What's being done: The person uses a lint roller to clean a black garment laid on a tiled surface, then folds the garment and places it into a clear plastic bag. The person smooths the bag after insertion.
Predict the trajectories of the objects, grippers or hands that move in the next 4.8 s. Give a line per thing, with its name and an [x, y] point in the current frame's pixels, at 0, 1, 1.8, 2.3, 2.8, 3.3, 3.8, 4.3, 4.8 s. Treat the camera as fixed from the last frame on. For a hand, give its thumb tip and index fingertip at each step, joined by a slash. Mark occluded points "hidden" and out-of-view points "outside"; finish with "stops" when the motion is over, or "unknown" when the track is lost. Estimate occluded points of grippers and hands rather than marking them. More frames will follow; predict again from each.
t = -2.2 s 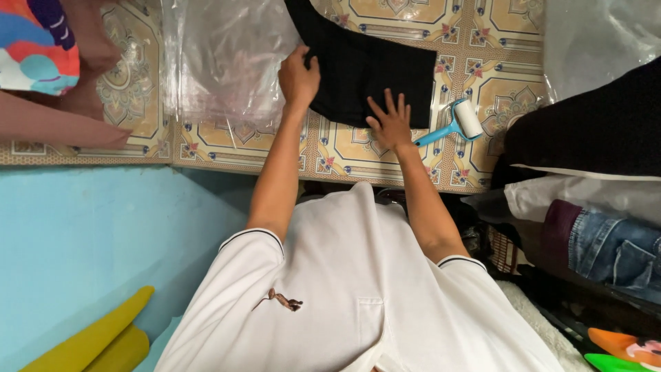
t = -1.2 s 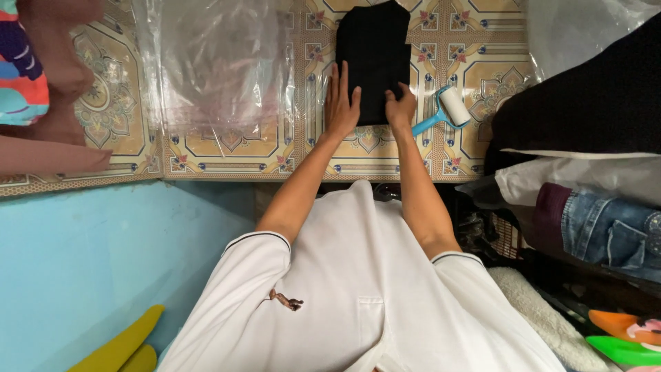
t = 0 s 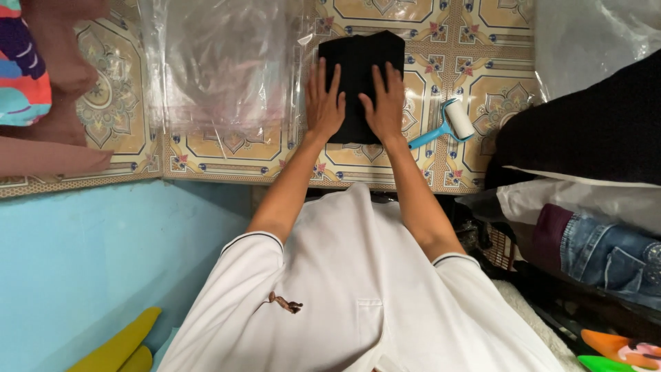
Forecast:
blue and white lint roller: [449, 125] [449, 125] [449, 125] [458, 115] [390, 90] [370, 86] [345, 49] [347, 102] [352, 91]
left hand: [342, 93]/[339, 64] [352, 101]/[364, 77] [354, 121]/[350, 95] [352, 120]/[346, 95] [351, 122]/[345, 98] [346, 123]/[340, 99] [347, 124]/[332, 103] [347, 126]/[319, 96] [335, 121]/[329, 98]
right hand: [361, 93]/[374, 66] [360, 94]/[366, 71] [356, 126]/[368, 101] [421, 125]/[460, 122] [385, 113]/[397, 97] [377, 101]/[381, 90] [345, 68]/[354, 55] [353, 124]/[365, 103] [355, 115]/[363, 94]

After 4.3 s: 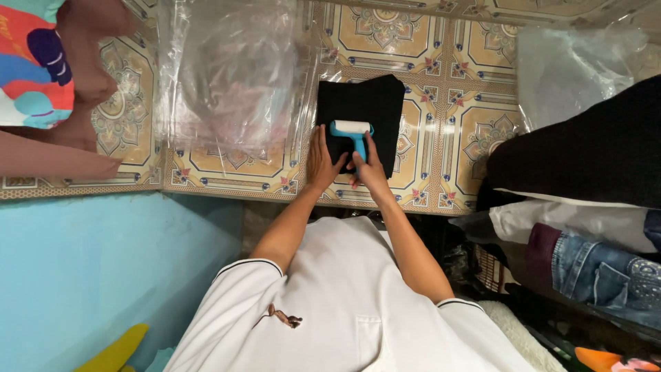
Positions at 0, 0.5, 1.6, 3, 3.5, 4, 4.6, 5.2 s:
blue and white lint roller: [353, 133] [358, 124] [355, 96] [394, 84] [394, 123] [404, 159] [352, 144] [342, 142]
left hand: [348, 155]/[322, 126] [336, 150]/[332, 128] [339, 152]/[334, 130] [339, 154]/[338, 146] [341, 154]/[338, 145] [341, 158]/[341, 143] [321, 155]/[319, 133] [306, 155]/[311, 145]
right hand: [355, 153]/[366, 134] [357, 145]/[365, 127] [358, 121]/[361, 99] [389, 101]/[401, 81] [391, 143]/[401, 126] [412, 186]/[410, 164] [377, 156]/[361, 140] [358, 157]/[348, 140]

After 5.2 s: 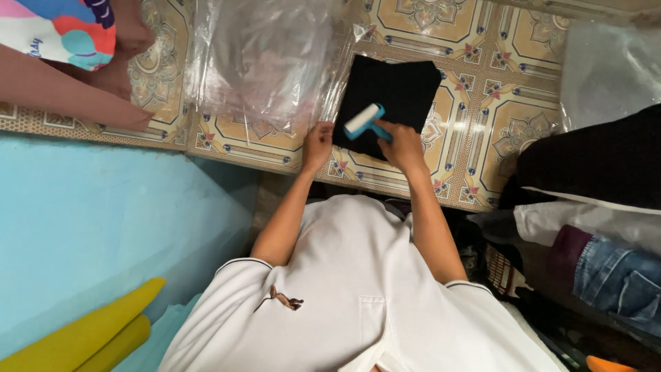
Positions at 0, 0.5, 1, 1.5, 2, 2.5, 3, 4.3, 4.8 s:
black garment: [385, 107] [385, 107] [385, 107] [385, 107] [385, 107] [385, 107] [397, 109] [405, 126] [405, 126]
blue and white lint roller: [368, 124] [371, 100] [438, 107] [419, 164] [448, 105] [460, 129] [463, 136] stops
left hand: [329, 135]/[334, 125] [341, 142]/[340, 132] [363, 154]/[366, 141] [358, 156]/[364, 142] [357, 152]/[367, 139] [366, 158]/[372, 137] [374, 150]/[377, 136] [319, 124]/[315, 102] [308, 126]/[305, 96]
right hand: [381, 142]/[374, 124] [357, 134]/[370, 110] [423, 126]/[440, 113] [403, 189]/[418, 175] [417, 129]/[436, 114] [431, 151]/[452, 137] [381, 122]/[386, 102] [335, 109]/[333, 93] [340, 99]/[357, 85]

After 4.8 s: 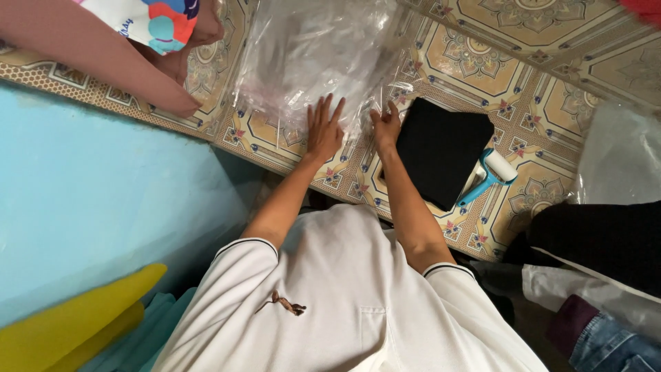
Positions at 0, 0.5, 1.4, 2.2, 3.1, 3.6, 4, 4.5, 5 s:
clear plastic bag: [341, 70] [349, 68] [348, 68] [412, 94] [425, 117] [406, 128] [406, 115] [402, 103] [437, 90]
left hand: [339, 128]/[345, 99] [362, 115]/[364, 105] [352, 119]/[360, 97] [349, 116]/[355, 97] [401, 125]/[394, 124] [355, 107]/[352, 103] [338, 107]/[334, 106] [355, 79]/[330, 67] [369, 109]/[346, 95]
right hand: [373, 110]/[391, 99] [384, 98]/[380, 103] [400, 86]/[397, 85] [491, 108]/[489, 103] [415, 160]/[416, 159] [446, 156]/[445, 153] [450, 147]/[461, 154] [403, 147]/[397, 159] [421, 105]/[458, 93]

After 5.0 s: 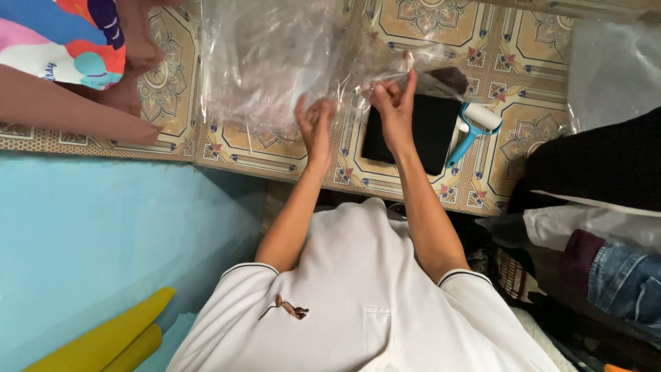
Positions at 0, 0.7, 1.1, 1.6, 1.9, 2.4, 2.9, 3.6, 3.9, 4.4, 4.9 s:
clear plastic bag: [384, 67] [403, 74] [403, 68] [381, 78] [390, 75] [388, 77] [407, 79] [396, 49] [336, 63] [374, 83] [379, 81]
left hand: [328, 103]/[303, 95] [389, 120]/[396, 108] [385, 94]/[403, 89] [393, 143]/[389, 134] [404, 134]/[402, 130] [390, 123]/[387, 122] [392, 118]/[392, 117] [337, 117]/[330, 101] [376, 117]/[368, 90] [380, 106]/[379, 105] [392, 119]/[379, 103]
right hand: [378, 85]/[414, 64] [430, 113]/[433, 119] [418, 117]/[421, 114] [407, 119]/[431, 101] [411, 121]/[445, 117] [417, 115]/[450, 117] [413, 113]/[445, 103] [391, 104]/[377, 97] [390, 122]/[370, 97] [408, 113]/[427, 110] [404, 107]/[406, 94]

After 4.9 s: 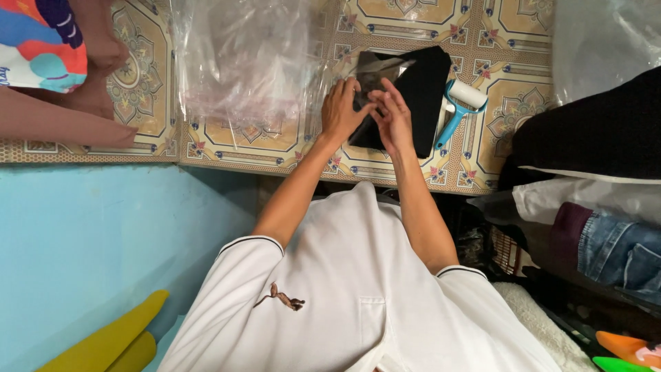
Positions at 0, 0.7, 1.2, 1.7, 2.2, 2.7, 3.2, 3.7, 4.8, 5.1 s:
black garment: [400, 100] [400, 100] [400, 100] [400, 100] [400, 100] [400, 100] [400, 100] [400, 100] [392, 90] [389, 84]
clear plastic bag: [356, 67] [338, 86] [337, 81] [339, 79] [337, 80] [333, 83] [324, 75] [328, 73] [295, 79] [291, 79]
left hand: [373, 106]/[358, 91] [307, 66]/[310, 61] [327, 86]/[333, 76] [339, 70]/[338, 66] [367, 92]/[366, 83] [367, 103]/[369, 94] [347, 94]/[354, 83] [347, 114]/[356, 96] [272, 74]/[264, 61] [273, 76]/[267, 64]
right hand: [384, 93]/[384, 79] [395, 95]/[396, 99] [389, 98]/[394, 101] [368, 112]/[359, 111] [344, 100]/[341, 82] [358, 109]/[358, 94] [358, 89]/[357, 62] [360, 89]/[367, 68] [415, 96]/[439, 72] [411, 88]/[439, 61]

